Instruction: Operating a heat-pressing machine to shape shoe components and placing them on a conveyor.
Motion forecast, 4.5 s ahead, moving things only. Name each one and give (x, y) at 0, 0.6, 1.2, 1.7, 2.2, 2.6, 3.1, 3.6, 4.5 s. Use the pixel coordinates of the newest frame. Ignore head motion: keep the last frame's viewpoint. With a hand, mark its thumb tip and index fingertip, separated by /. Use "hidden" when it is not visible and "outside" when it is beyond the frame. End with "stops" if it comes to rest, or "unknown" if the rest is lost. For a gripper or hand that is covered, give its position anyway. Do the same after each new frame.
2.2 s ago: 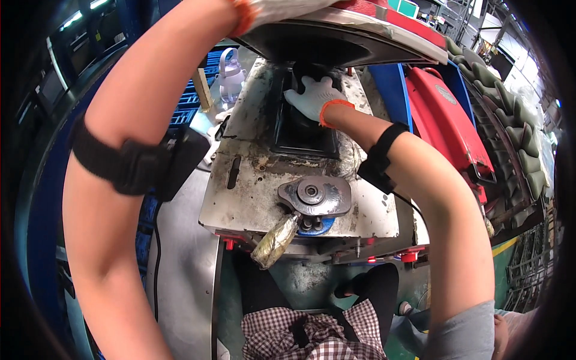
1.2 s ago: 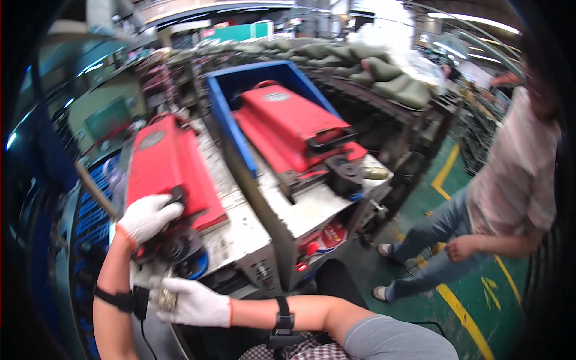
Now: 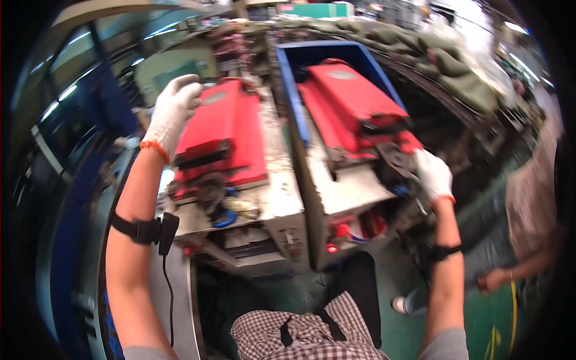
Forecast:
left hand: (195, 90)/(193, 79) (378, 135)/(383, 126) (398, 153)/(396, 124) (393, 153)/(399, 123) (399, 155)/(401, 124) (398, 155)/(400, 124) (398, 153)/(399, 124) (399, 148)/(399, 123) (391, 137)/(394, 124)
right hand: (418, 163)/(417, 156) (416, 158)/(418, 157) (415, 143)/(416, 150) (414, 142)/(416, 150) stops

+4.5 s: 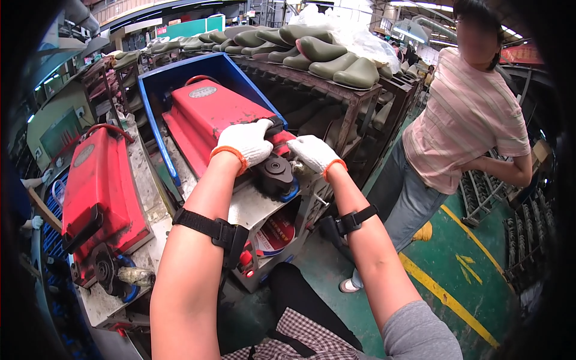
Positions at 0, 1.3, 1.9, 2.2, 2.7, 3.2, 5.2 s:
left hand: (264, 143)/(265, 128) (268, 143)/(268, 127) (266, 142)/(267, 128) (267, 144)/(267, 127) (265, 142)/(265, 128) (266, 144)/(266, 126) (271, 132)/(271, 101)
right hand: (289, 143)/(291, 149) (288, 144)/(293, 149) (290, 143)/(292, 151) (289, 143)/(291, 151) (288, 143)/(290, 151) (288, 143)/(291, 152) (289, 202)/(283, 182)

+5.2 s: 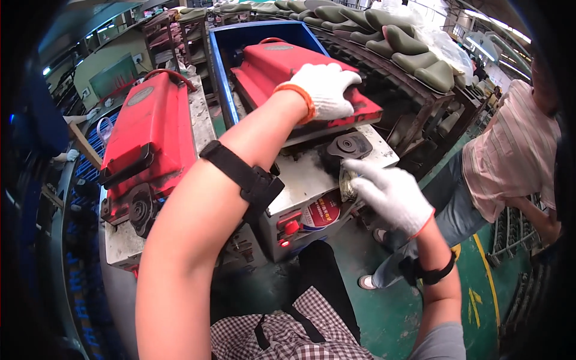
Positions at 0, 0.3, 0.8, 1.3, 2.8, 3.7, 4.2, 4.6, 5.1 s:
red press lid with black handle: (292, 81) (335, 36) (317, 4) (296, 19) stops
black shoe on a green last: hidden (301, 102) (291, 97) (258, 142) hidden hidden hidden hidden hidden
black shoe on a green last: hidden hidden hidden hidden hidden hidden (148, 234) (306, 92) (296, 106)
left hand: (349, 110)/(353, 80) (317, 58)/(313, 21) (304, 6)/outside (240, 182)/(261, 165) (89, 313)/(80, 319) outside (182, 334)/(165, 252) (197, 3)/(194, 1) outside
right hand: (354, 183)/(351, 162) (334, 128)/(333, 99) (291, 106)/(301, 82) (336, 151)/(300, 133) (327, 174)/(323, 156) (238, 225)/(223, 207) (206, 326)/(190, 210) (313, 81)/(311, 70) (280, 105)/(294, 83)

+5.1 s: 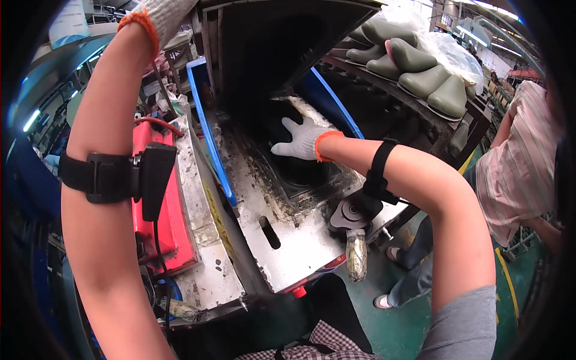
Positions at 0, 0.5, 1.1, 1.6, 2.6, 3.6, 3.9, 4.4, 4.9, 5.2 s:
red press lid with black handle: (162, 216) (162, 216) (162, 216) (162, 216) (143, 196) (143, 194) stops
red press lid with black handle: (279, 45) (307, 55) (288, 125) (277, 124) stops
metal cam latch with tape-wrapped handle: (353, 222) (353, 222) (358, 217) (393, 215) stops
left hand: outside (256, 49)/(243, 24) (278, 187)/(269, 149) (276, 196)/(267, 162) (147, 243)/(136, 238) (146, 239)/(136, 233) (146, 239)/(136, 233) (145, 237)/(136, 233) (142, 235)/(133, 231) (141, 233)/(133, 230)
right hand: (275, 150)/(288, 119) (324, 200)/(322, 167) (344, 257)/(333, 253) (366, 176)/(369, 157) (329, 168)/(329, 161) stops

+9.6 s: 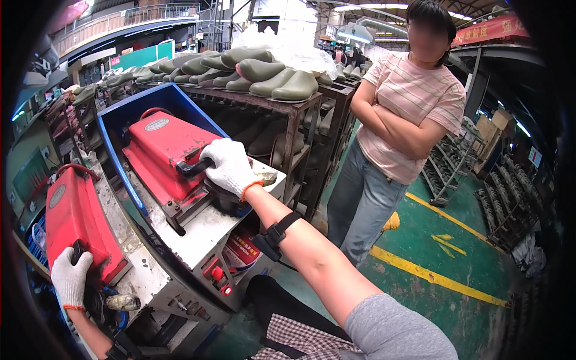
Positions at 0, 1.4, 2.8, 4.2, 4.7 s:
red press lid with black handle: (79, 227) (76, 237) (37, 190) (29, 192) (29, 192)
left hand: (82, 255)/(74, 264) (91, 252)/(87, 259) unknown
right hand: (210, 164)/(206, 161) (173, 212)/(162, 197) (64, 263)/(64, 233) (161, 220)/(153, 204) (175, 216)/(181, 177)

